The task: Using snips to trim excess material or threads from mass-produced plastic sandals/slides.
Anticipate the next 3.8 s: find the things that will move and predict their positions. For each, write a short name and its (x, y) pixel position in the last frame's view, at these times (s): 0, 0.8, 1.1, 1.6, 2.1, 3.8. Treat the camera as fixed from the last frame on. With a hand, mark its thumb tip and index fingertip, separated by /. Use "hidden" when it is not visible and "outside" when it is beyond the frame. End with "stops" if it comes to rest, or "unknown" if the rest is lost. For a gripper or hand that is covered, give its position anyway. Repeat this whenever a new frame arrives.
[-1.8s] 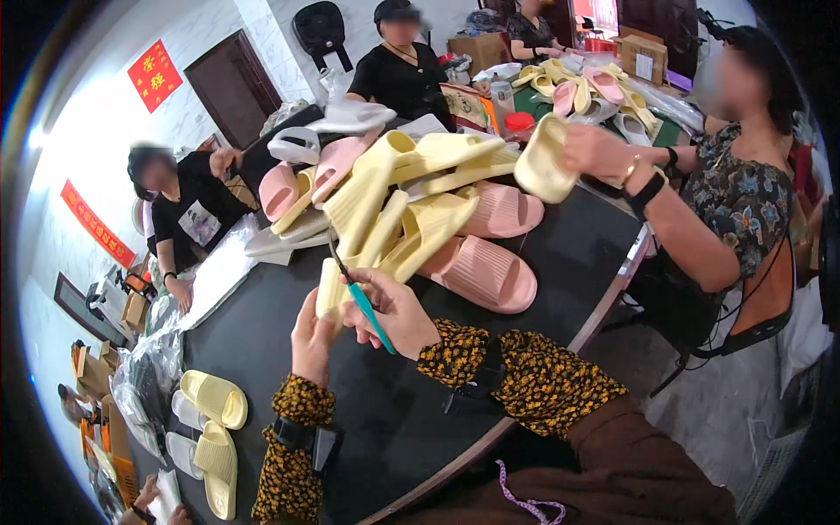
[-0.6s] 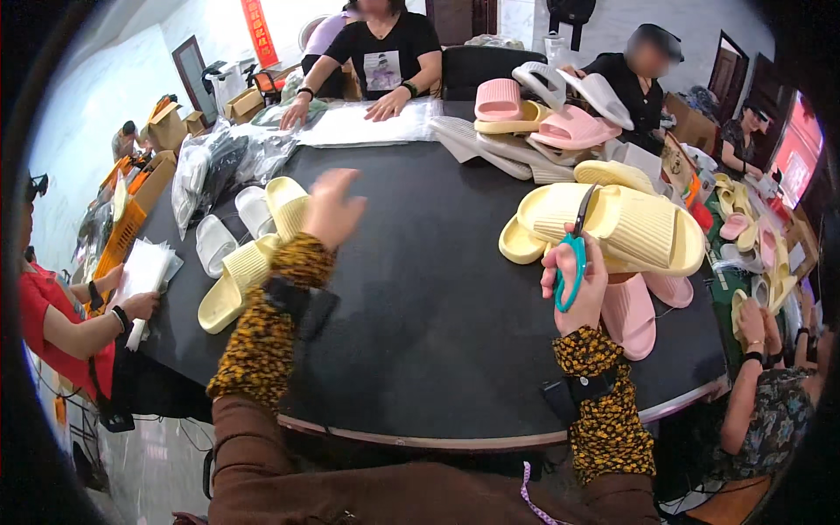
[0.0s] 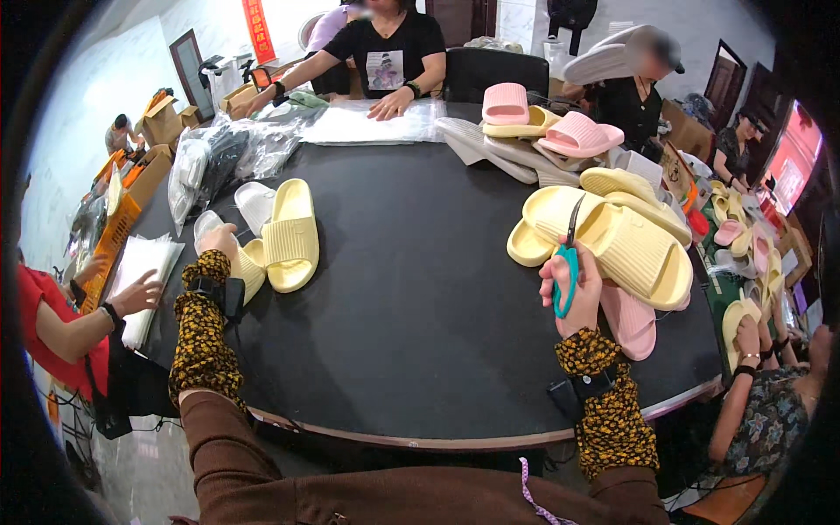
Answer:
teal-handled snips: (568, 257) (556, 258) (554, 256) (550, 255) (594, 237) (556, 253)
yellow ribbed slide: (291, 236) (331, 227) (500, 217) (518, 248) (518, 248) (427, 194)
yellow ribbed slide: (249, 269) (284, 294) (426, 304) (448, 310) (448, 310) (447, 279)
light grey ribbed slide: (207, 230) (280, 242) (420, 243) (450, 242) (450, 242) hidden
light grey ribbed slide: (255, 207) (298, 202) (444, 192) (502, 215) stops
left hand: (230, 237)/(229, 228) (301, 199)/(295, 208) (434, 184)/(433, 186) (430, 204)/(438, 188) (417, 276)/(412, 265) (422, 257)/(420, 221)
right hand: (557, 255)/(559, 239) (542, 257)/(548, 237) (540, 259)/(547, 237) (538, 258)/(542, 236) (584, 237)/(597, 212) (545, 257)/(553, 228)

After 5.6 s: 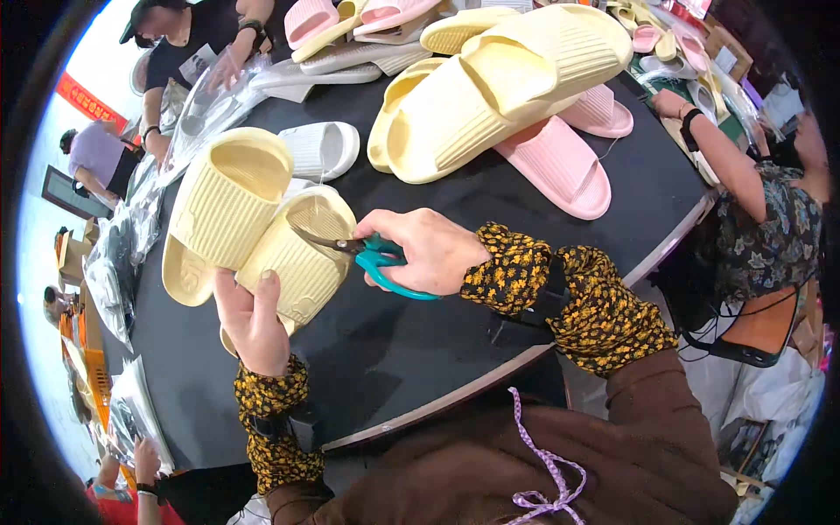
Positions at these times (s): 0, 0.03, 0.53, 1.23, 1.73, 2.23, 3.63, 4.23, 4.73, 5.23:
teal-handled snips: (367, 252) (367, 252) (367, 238) (365, 233) (365, 224) (364, 218) (366, 231) (373, 215) stops
yellow ribbed slide: (224, 211) (225, 211) (235, 211) (267, 205) (275, 206) (271, 206) (241, 215) (260, 219) stops
yellow ribbed slide: (297, 265) (296, 265) (302, 270) (324, 283) (331, 282) (329, 281) (308, 269) (320, 273) (310, 284) (310, 284)
left hand: (268, 276)/(240, 235) (268, 277)/(240, 236) (276, 277)/(246, 238) (296, 278)/(269, 239) (306, 283)/(279, 240) (299, 282)/(271, 240) (283, 278)/(252, 242) (290, 275)/(268, 237) (245, 298)/(243, 277) (302, 328)/(296, 325)
right hand: (375, 271)/(364, 234) (375, 271)/(363, 235) (368, 263)/(361, 225) (371, 256)/(365, 215) (367, 246)/(366, 203) (367, 241)/(363, 203) (365, 245)/(358, 258) (369, 232)/(367, 238) (369, 224)/(367, 222) (372, 228)/(369, 225)

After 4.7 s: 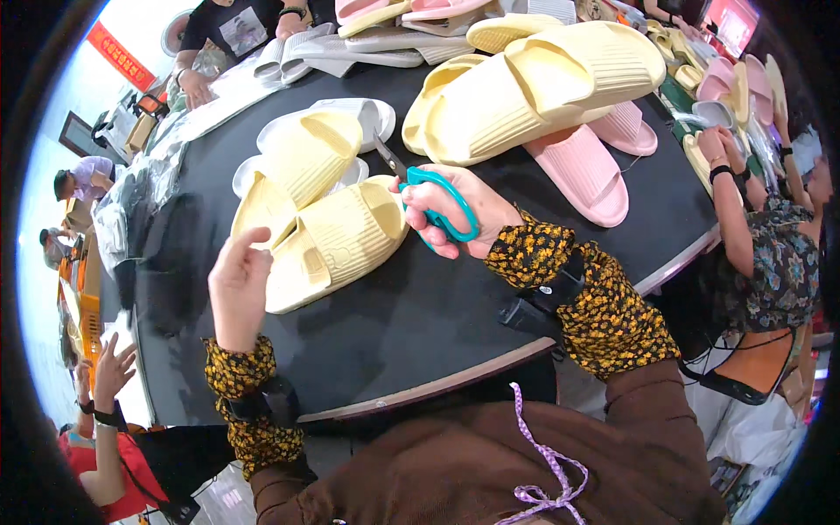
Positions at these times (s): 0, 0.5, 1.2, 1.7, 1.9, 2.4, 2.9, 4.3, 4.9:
teal-handled snips: (411, 181) (411, 186) (419, 185) (394, 188) (416, 186) (426, 190) (405, 189) (401, 210) (401, 200)
yellow ribbed slide: (331, 244) (331, 244) (331, 244) (331, 244) (331, 244) (331, 244) (331, 244) (352, 259) (356, 258)
thin clear plastic string: hidden hidden (215, 350) (220, 458) hidden hidden hidden hidden hidden
left hand: (263, 252)/(264, 231) (314, 291)/(309, 287) (176, 367)/(182, 362) (228, 481)/(229, 484) (291, 442)/(291, 446) (253, 443)/(245, 443) (272, 281)/(258, 251) (327, 245)/(323, 207) (330, 247)/(326, 206)
right hand: (404, 193)/(400, 193) (406, 197)/(401, 195) (414, 197)/(405, 192) (387, 195)/(376, 193) (411, 196)/(404, 189) (426, 207)/(415, 197) (400, 208)/(392, 197) (399, 234)/(396, 195) (396, 226)/(395, 187)

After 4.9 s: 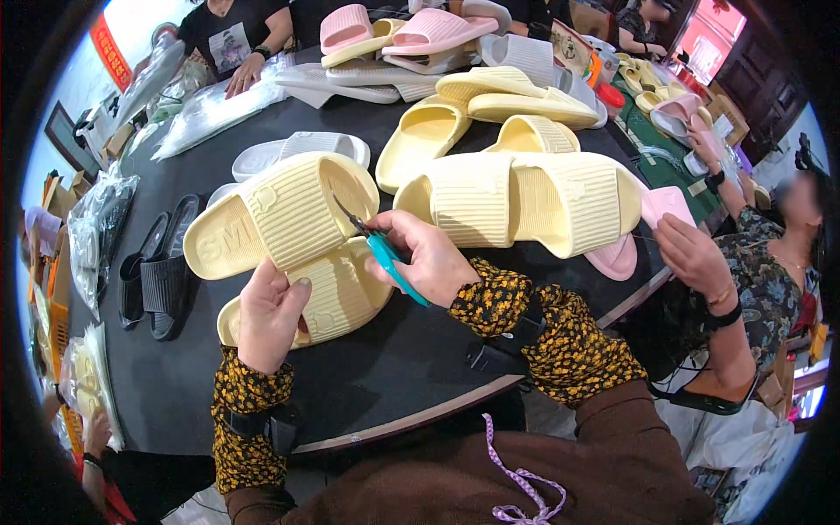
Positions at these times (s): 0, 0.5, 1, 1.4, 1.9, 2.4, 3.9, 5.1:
teal-handled snips: (374, 241) (375, 240) (385, 228) (387, 218) (378, 219) (389, 220) (406, 216) (468, 194)
yellow ribbed slide: (281, 215) (282, 213) (249, 220) (255, 215) (274, 280) (264, 285) (190, 299) (432, 89)
yellow ribbed slide: (328, 295) (329, 294) (317, 266) (326, 276) (345, 321) (347, 324) (283, 263) (507, 131)
left hand: (305, 285)/(302, 244) (306, 285)/(303, 247) (284, 273)/(278, 235) (273, 275)/(272, 234) (229, 302)/(231, 285) (239, 312)/(246, 299) (250, 327)/(214, 302) (436, 149)/(422, 160)
right hand: (369, 267)/(369, 227) (369, 266)/(370, 227) (368, 249)/(376, 213) (370, 239)/(385, 201) (369, 241)/(377, 204) (378, 241)/(377, 214) (384, 237)/(382, 218) (433, 216)/(448, 173)

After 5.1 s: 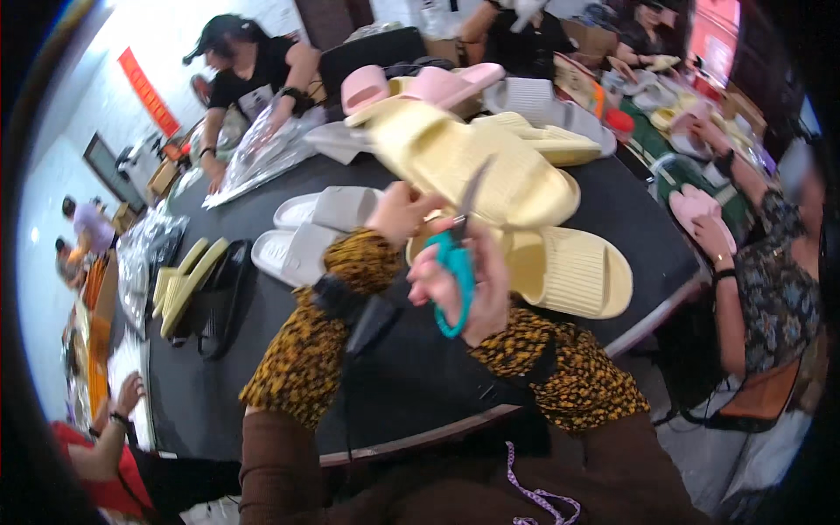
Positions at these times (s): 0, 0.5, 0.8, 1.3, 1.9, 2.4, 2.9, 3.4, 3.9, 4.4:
teal-handled snips: (455, 243) (535, 176) (497, 192) (410, 249) (394, 274) (376, 315) (358, 312) (370, 303) (371, 297) (373, 297)
yellow ribbed slide: (430, 144) (438, 169) stops
yellow ribbed slide: (501, 176) (520, 175) stops
light grey ribbed slide: (302, 255) (302, 255) (302, 255) (302, 255) (304, 257) (303, 285) (293, 295) stops
light grey ribbed slide: (333, 210) (333, 210) (333, 210) (333, 210) (329, 215) (331, 240) (329, 257) stops
thin clear plastic string: hidden hidden hidden hidden hidden (324, 286) (308, 307) (294, 324) (251, 409) hidden
left hand: (442, 200)/(432, 210) (399, 206)/(402, 200) (340, 244)/(340, 240) (354, 278)/(341, 265) (331, 273)/(330, 270) (303, 285)/(304, 288) (290, 310)/(292, 313) (263, 312)/(269, 315) (199, 448)/(204, 447) (284, 515)/(288, 517)
right hand: (424, 265)/(438, 225) (522, 169)/(526, 158) (474, 199)/(484, 176) (398, 266)/(395, 247) (386, 297)/(380, 279) (375, 339)/(363, 325) (357, 330)/(348, 323) (369, 319)/(361, 314) (370, 315)/(362, 309) (369, 308)/(364, 303)

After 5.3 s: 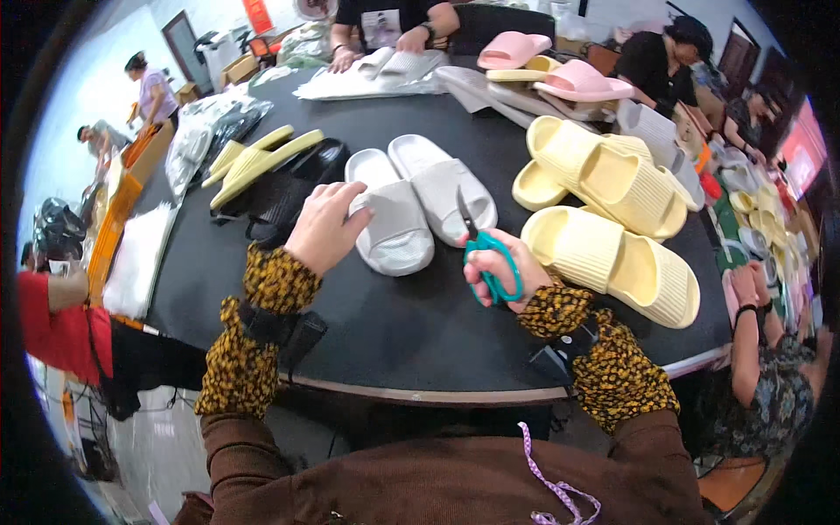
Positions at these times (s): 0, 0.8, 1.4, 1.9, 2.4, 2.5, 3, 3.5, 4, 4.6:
teal-handled snips: (476, 241) (486, 227) (466, 244) (469, 244) (471, 241) (472, 240) (475, 235) (482, 228) (482, 224) (487, 218)
light grey ribbed slide: (390, 213) (415, 195) (409, 196) (419, 205) (421, 206) (421, 204) (423, 211) (421, 218) (424, 225) (429, 227)
light grey ribbed slide: (442, 188) (414, 126) (377, 138) (390, 141) (394, 142) (393, 140) (405, 144) (413, 147) (426, 151) (433, 151)
left hand: (368, 210)/(361, 185) (401, 164)/(398, 153) (380, 182)/(366, 154) (393, 190)/(378, 162) (394, 192)/(379, 160) (396, 192)/(379, 161) (407, 205)/(391, 168) (400, 191)/(396, 175) (395, 184)/(403, 176) (401, 186)/(410, 183)
right hand: (469, 255)/(462, 246) (471, 240)/(468, 223) (464, 260)/(474, 231) (466, 257)/(477, 228) (466, 253)/(477, 228) (465, 253)/(478, 225) (468, 250)/(482, 223) (475, 238)/(488, 214) (477, 237)/(490, 212) (479, 233)/(494, 205)

